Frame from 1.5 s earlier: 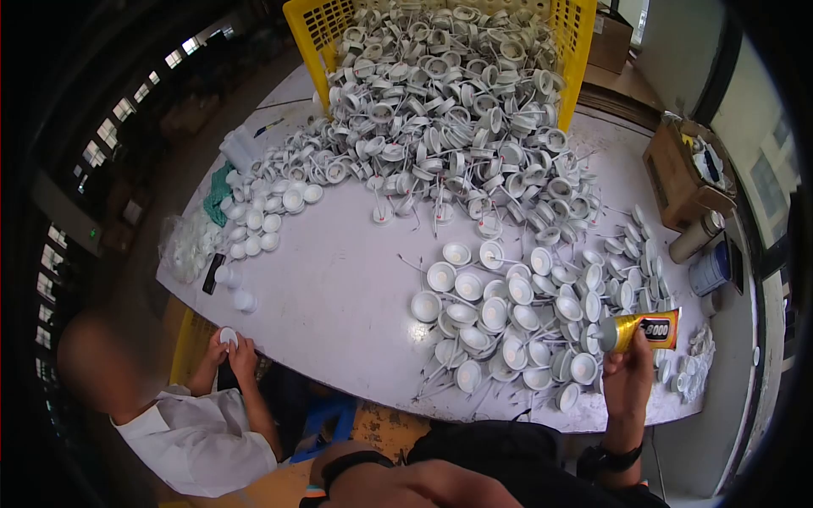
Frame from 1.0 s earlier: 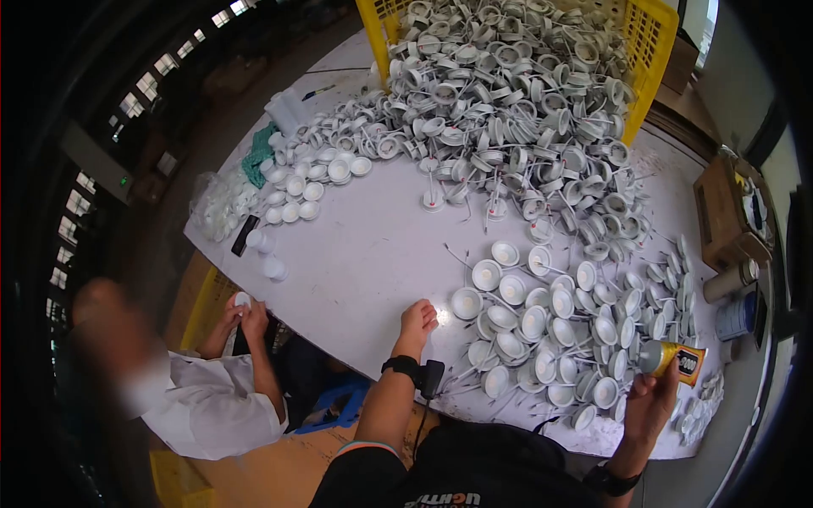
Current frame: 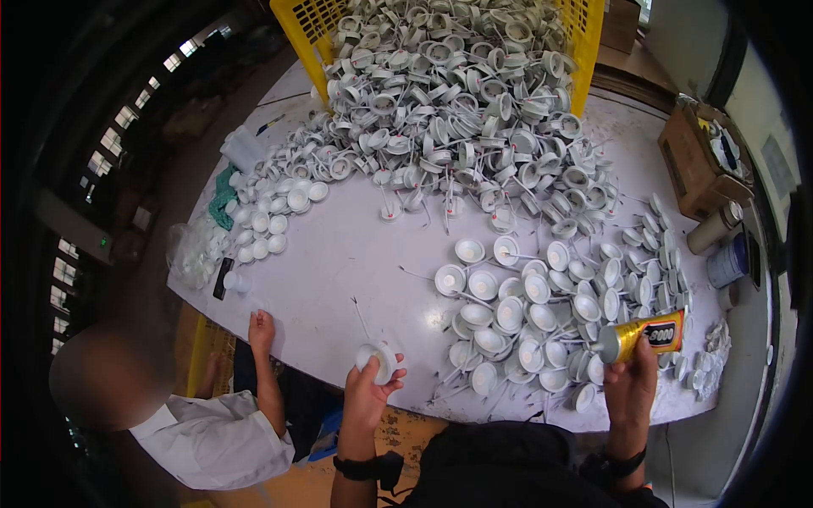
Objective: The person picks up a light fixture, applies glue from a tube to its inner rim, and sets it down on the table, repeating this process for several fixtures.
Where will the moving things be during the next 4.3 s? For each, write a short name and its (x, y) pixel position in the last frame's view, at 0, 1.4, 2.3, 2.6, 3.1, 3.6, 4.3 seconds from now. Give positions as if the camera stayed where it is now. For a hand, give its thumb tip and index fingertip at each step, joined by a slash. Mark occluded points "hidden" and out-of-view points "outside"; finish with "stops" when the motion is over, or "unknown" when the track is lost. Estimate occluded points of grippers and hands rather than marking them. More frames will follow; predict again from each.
yellow glue tube: (642, 337) (614, 381) (609, 405) (592, 406) (620, 340) (608, 336) (659, 361)
white round light fixture: (376, 362) (508, 402) (506, 397) (513, 397) (380, 356) (345, 305) (236, 337)
left hand: (372, 359)/(383, 348) (473, 378)/(512, 358) (458, 384)/(484, 349) (457, 385)/(490, 351) (388, 334)/(419, 321) (336, 311)/(347, 310) (464, 310)/(456, 304)
right hand: (645, 339)/(636, 329) (572, 395)/(590, 357) (571, 410)/(580, 378) (545, 438)/(544, 411) (607, 341)/(608, 319) (603, 336)/(601, 321) (657, 365)/(650, 347)

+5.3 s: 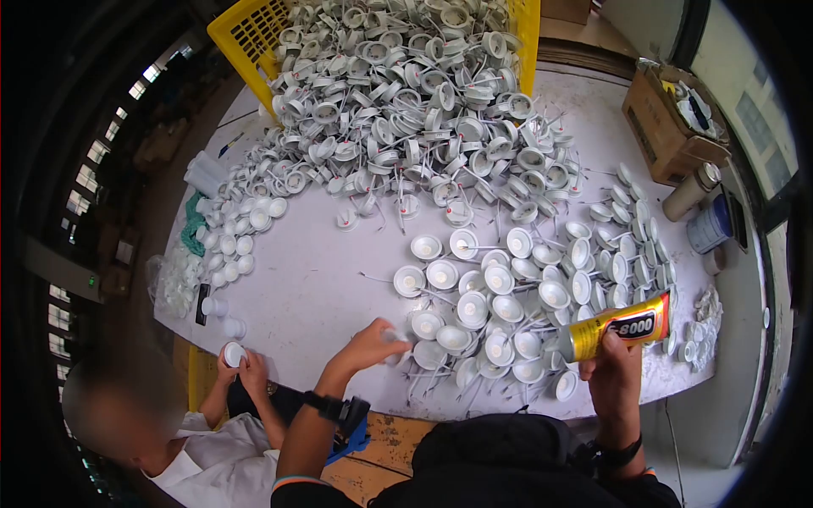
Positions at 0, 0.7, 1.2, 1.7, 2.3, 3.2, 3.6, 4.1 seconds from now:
yellow glue tube: (616, 330) (557, 379) (542, 453) (536, 460) (545, 458) (531, 459) (540, 471) (510, 406)
white round light fixture: (395, 345) (365, 398) (436, 431) (436, 446) (449, 448) (435, 448) (428, 434) (423, 427)
left hand: (406, 346)/(394, 332) (339, 389)/(371, 376) (392, 417)/(443, 393) (395, 427)/(449, 403) (405, 433)/(452, 406) (394, 433)/(439, 403) (382, 431)/(423, 393) (379, 414)/(418, 383)
right hand: (612, 334)/(603, 318) (552, 386)/(546, 358) (499, 464)/(524, 425) (491, 468)/(508, 431) (492, 469)/(508, 432) (481, 455)/(485, 429) (488, 488)/(489, 465) (467, 423)/(481, 390)

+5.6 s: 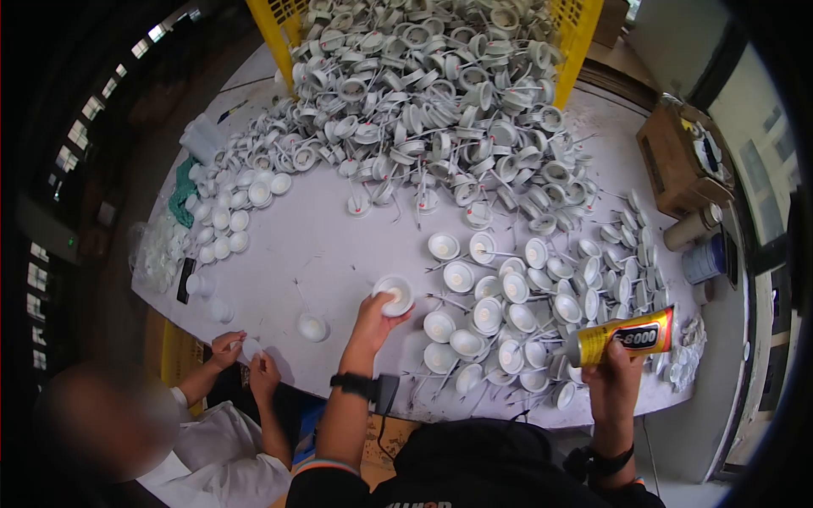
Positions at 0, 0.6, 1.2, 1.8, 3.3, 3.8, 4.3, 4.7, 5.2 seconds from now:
yellow glue tube: (621, 339) (631, 416) (610, 439) (596, 455) (630, 398) (616, 352) (630, 350) (632, 378) (634, 415)
white round light fixture: (393, 296) (505, 438) (507, 463) (505, 461) (358, 330) (164, 352) stops
white round light fixture: (440, 325) (440, 325) (440, 325) (440, 325) (440, 325) (440, 325) (416, 318) (360, 352) (455, 425)
left hand: (391, 294)/(400, 291) (464, 408)/(503, 383) (462, 435)/(511, 410) (461, 445)/(509, 416) (339, 329)/(360, 326) (411, 322)/(411, 321) (409, 315)/(408, 310) (357, 352)/(365, 341) (416, 397)/(461, 375)
right hand: (616, 343)/(609, 328) (609, 431)/(610, 398) (566, 452)/(590, 413) (546, 466)/(570, 439) (615, 409)/(616, 382) (604, 357)/(603, 336) (622, 354)/(618, 338) (623, 386)/(617, 358) (613, 429)/(615, 395)

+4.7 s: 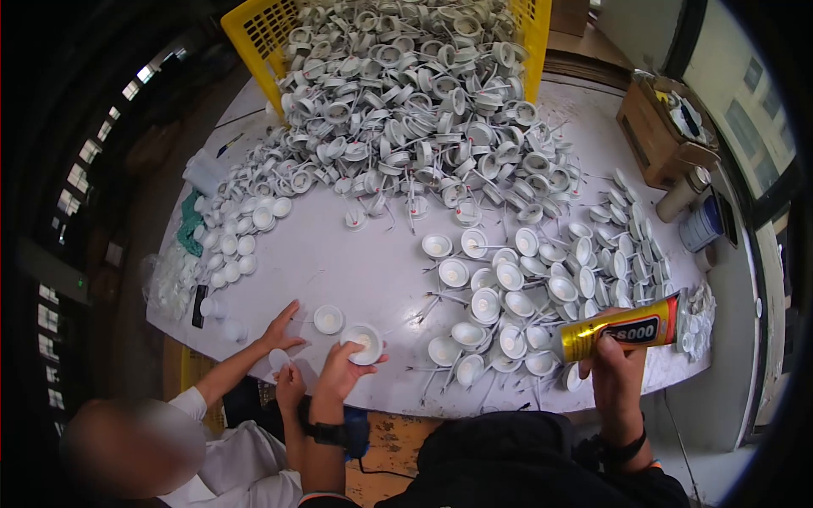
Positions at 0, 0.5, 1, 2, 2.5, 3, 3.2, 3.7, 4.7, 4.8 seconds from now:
yellow glue tube: (617, 331) (621, 364) (606, 394) (573, 421) (583, 411) (488, 377) (478, 359) (400, 342) (396, 325) (456, 312)
white round light fixture: (362, 344) (446, 394) (493, 412) (491, 420) (462, 407) (419, 411) (348, 379) (295, 340) (224, 368) (224, 368)
left hand: (360, 347)/(368, 337) (409, 372)/(452, 351) (454, 401)/(499, 373) (449, 414)/(496, 384) (420, 408)/(462, 372) (383, 406)/(428, 370) (328, 372)/(352, 349) (280, 343)/(288, 334) (225, 381)/(240, 377) (199, 475)/(217, 465)
right hand: (607, 338)/(600, 315) (599, 379)/(599, 348) (560, 413)/(577, 373) (527, 437)/(528, 409) (538, 427)/(539, 404) (453, 397)/(463, 366) (458, 369)/(463, 335) (386, 346)/(394, 331) (391, 327)/(386, 324) (449, 319)/(440, 301)

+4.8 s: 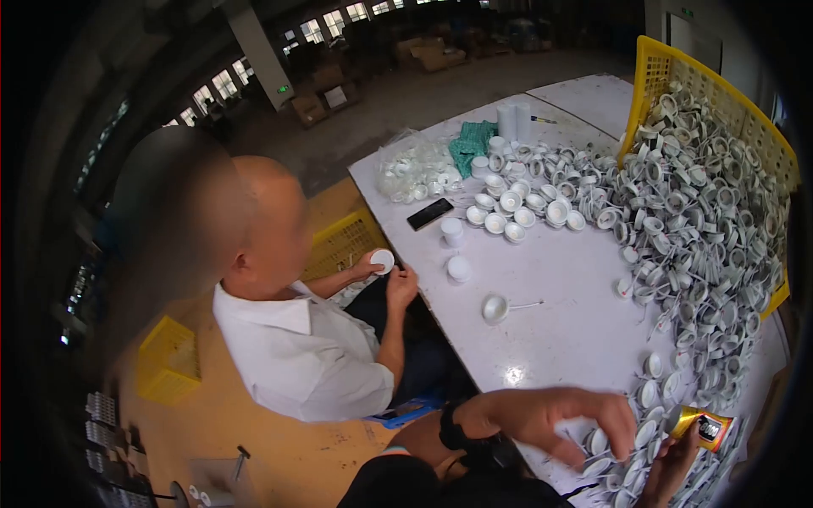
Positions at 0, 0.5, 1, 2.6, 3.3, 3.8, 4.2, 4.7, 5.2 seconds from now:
yellow glue tube: (700, 428) (706, 471) hidden hidden (709, 481) hidden hidden hidden hidden
right hand: (697, 430)/(695, 415) (707, 472)/(707, 461) unknown

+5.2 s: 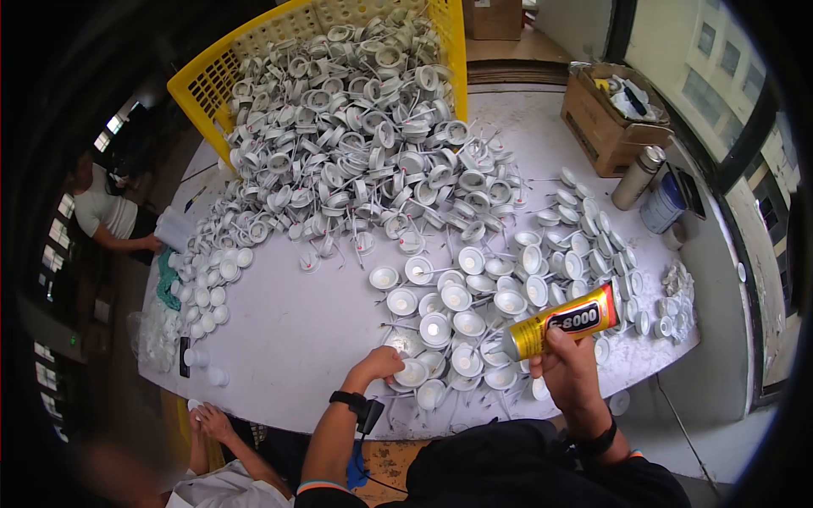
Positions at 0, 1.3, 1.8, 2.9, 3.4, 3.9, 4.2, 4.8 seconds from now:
yellow glue tube: (564, 323) (537, 366) (541, 371) (494, 438) (479, 458) (484, 456) (486, 454) (467, 452)
white round light fixture: (410, 371) (382, 424) (396, 437) (416, 456) (418, 459) (416, 459) (399, 458) (394, 448)
left hand: (401, 365)/(399, 366) (377, 415)/(378, 403) (364, 418)/(402, 405) (380, 450)/(415, 417) (378, 452)/(413, 419) (377, 452)/(412, 422) (367, 455)/(390, 420) (360, 452)/(387, 409)
right hand: (555, 331)/(546, 323) (535, 370)/(526, 359) (534, 380)/(523, 360) (452, 451)/(459, 417) (442, 468)/(437, 440) (442, 464)/(439, 436) (443, 461)/(445, 442) (428, 479)/(424, 454)

